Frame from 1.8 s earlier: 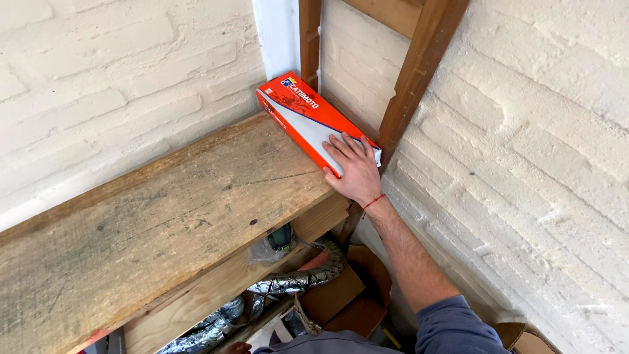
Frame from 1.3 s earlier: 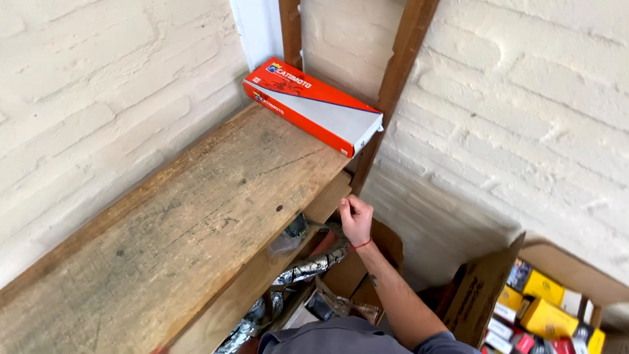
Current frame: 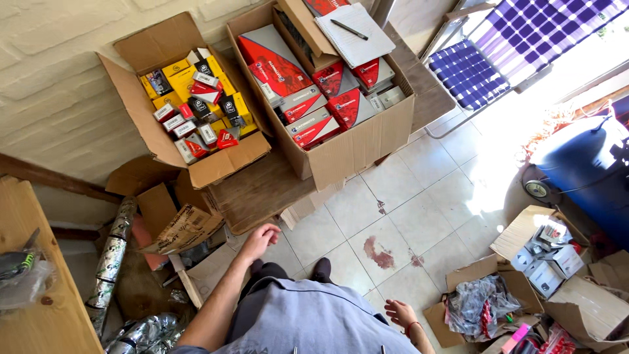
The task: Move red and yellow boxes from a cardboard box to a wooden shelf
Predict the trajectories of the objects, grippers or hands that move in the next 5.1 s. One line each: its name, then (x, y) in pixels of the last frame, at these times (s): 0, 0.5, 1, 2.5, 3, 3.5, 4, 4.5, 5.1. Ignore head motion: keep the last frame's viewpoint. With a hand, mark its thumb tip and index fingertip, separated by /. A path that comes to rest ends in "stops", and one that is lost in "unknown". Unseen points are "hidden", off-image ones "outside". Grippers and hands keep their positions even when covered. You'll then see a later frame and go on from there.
slim red and gray Catimoto box: (265, 86) (265, 86) (265, 86) (287, 80) (307, 83) (358, 83) (346, 83) (357, 86) (357, 86)
left hand: (271, 231)/(280, 232) (321, 161)/(328, 149) (323, 152)/(327, 142) (296, 98)/(274, 78) (288, 96)/(287, 97) (298, 122)/(297, 117) (252, 158)/(251, 155) (259, 169)/(252, 161) (215, 179)/(211, 166)
right hand: (387, 298)/(382, 300) (390, 217)/(385, 216) (377, 134)/(370, 132) (345, 96)/(339, 98) (328, 77)/(319, 47) (351, 66)/(351, 55) (335, 92)/(340, 68) (286, 120)/(276, 110) (214, 108)/(205, 83)

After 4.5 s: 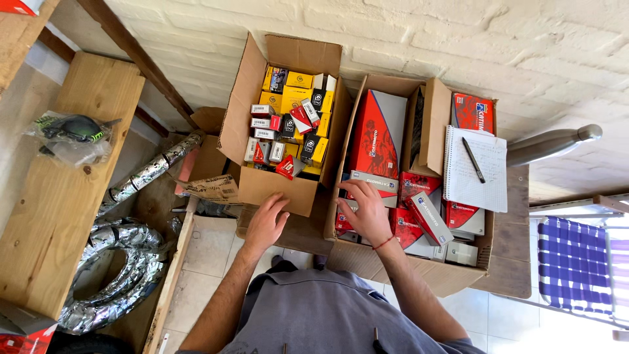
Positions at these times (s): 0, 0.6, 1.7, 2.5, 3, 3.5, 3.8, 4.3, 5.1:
small red and white boxes: (305, 116) (300, 117) (250, 132) stops
yellow and black box: (313, 149) (313, 149) (313, 149) (313, 149) (312, 136) (290, 128) (277, 132) (264, 132) (255, 145)
left hand: (287, 213)/(288, 201) (248, 193)/(255, 180) (242, 176)/(244, 159) (299, 159)/(311, 137) (301, 152)/(309, 115) (279, 152)/(270, 111) (266, 147)/(260, 110) (260, 147)/(253, 115) (237, 157)/(247, 124)
right hand: (337, 199)/(336, 186) (295, 136)/(305, 113) (241, 151)/(252, 126) (333, 177)/(333, 171) (334, 176)/(334, 167) (293, 154)/(308, 121) (287, 154)/(296, 121) (258, 160)/(282, 116) (246, 168)/(265, 131)

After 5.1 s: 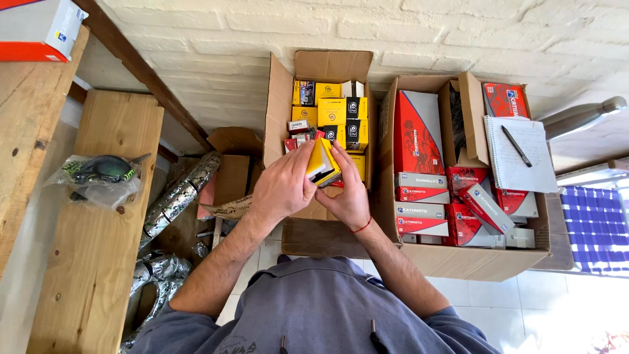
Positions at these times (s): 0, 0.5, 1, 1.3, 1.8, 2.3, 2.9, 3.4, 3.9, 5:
yellow and black box: (322, 163) (316, 179) (298, 185) (308, 199) (312, 196) (332, 187) (349, 170) (357, 166) (369, 168) (356, 173)
plastic-wrapped silver part: hidden hidden hidden hidden (320, 191) (320, 191) (346, 173) (349, 172) (326, 162) (320, 163)
left hand: (309, 178)/(315, 144) (289, 165)/(294, 143) (300, 214)/(289, 166) (300, 224)/(304, 177) (308, 207)/(308, 173) (305, 176)/(318, 161) (343, 184)/(348, 164) (349, 188)/(349, 164) (314, 165)/(329, 148) (314, 176)/(332, 160)
right hand: (312, 187)/(332, 148) (306, 206)/(335, 167) (307, 213)/(320, 173) (305, 209)/(319, 173) (322, 208)/(329, 177) (341, 201)/(350, 170) (352, 191)/(368, 161) (359, 187)/(370, 157) (371, 186)/(385, 157) (357, 193)/(370, 164)

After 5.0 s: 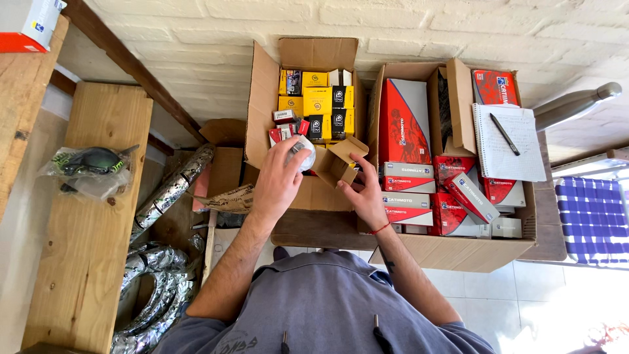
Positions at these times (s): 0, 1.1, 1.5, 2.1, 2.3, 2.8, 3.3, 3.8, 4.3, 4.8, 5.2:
yellow and black box: (339, 164) (325, 166) (318, 174) (295, 197) (273, 214) (207, 287) outside outside outside outside outside
plastic-wrapped silver part: (301, 153) (316, 171) (313, 179) hidden hidden hidden hidden hidden hidden hidden hidden
left hand: (294, 167)/(309, 151) (317, 181)/(318, 157) (297, 177)/(296, 170) (296, 208)/(269, 187) (248, 224)/(242, 199) (209, 311)/(208, 305) outside outside outside outside outside
right hand: (339, 184)/(352, 155) (326, 183)/(335, 151) (332, 181)/(327, 152) (309, 197)/(298, 173) (289, 207)/(277, 190) (222, 268)/(209, 256) outside outside outside outside outside

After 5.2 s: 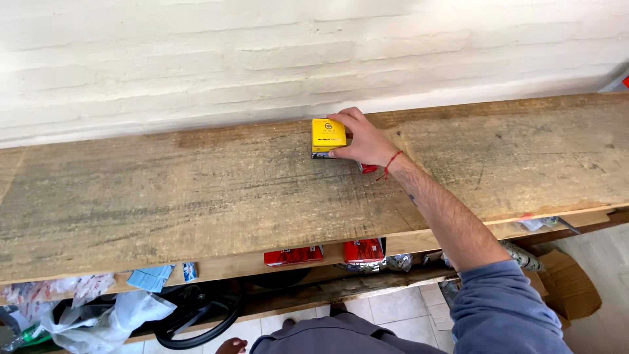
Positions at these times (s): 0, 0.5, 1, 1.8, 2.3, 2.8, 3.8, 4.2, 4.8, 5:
yellow and black box: (328, 138) (314, 126) (313, 127) (314, 126) (316, 123) (316, 123) hidden hidden hidden hidden
tiny red and gray box: (369, 167) (369, 167) (377, 167) (401, 179) (401, 179) (401, 179) hidden hidden hidden hidden
left hand: (252, 336)/(250, 344) (266, 312)/(268, 317) (267, 302)/(273, 304) (267, 310)/(270, 314) unknown
right hand: (330, 156)/(327, 118) (320, 146)/(320, 95) (377, 184)/(361, 154) (320, 149)/(313, 101) (318, 139)/(320, 95) (381, 340)/(377, 332) outside outside outside outside

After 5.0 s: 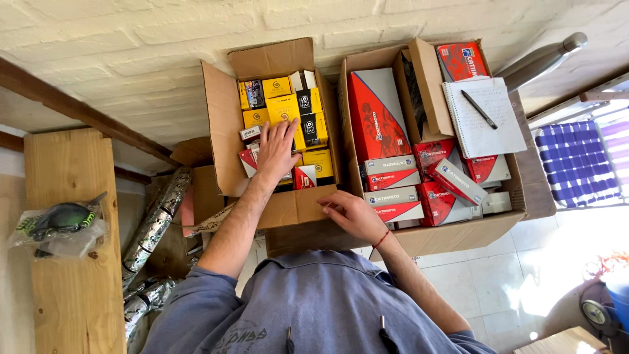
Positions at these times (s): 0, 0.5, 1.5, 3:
yellow and black box: (293, 139) (300, 142) (309, 169) (301, 162)
left hand: (300, 155)/(297, 121) (297, 167)/(286, 127) (310, 192)/(298, 148) (307, 187)/(284, 146)
right hand: (325, 210)/(318, 203) (330, 183)/(327, 161) (308, 189)/(319, 156) (302, 196)/(316, 150)

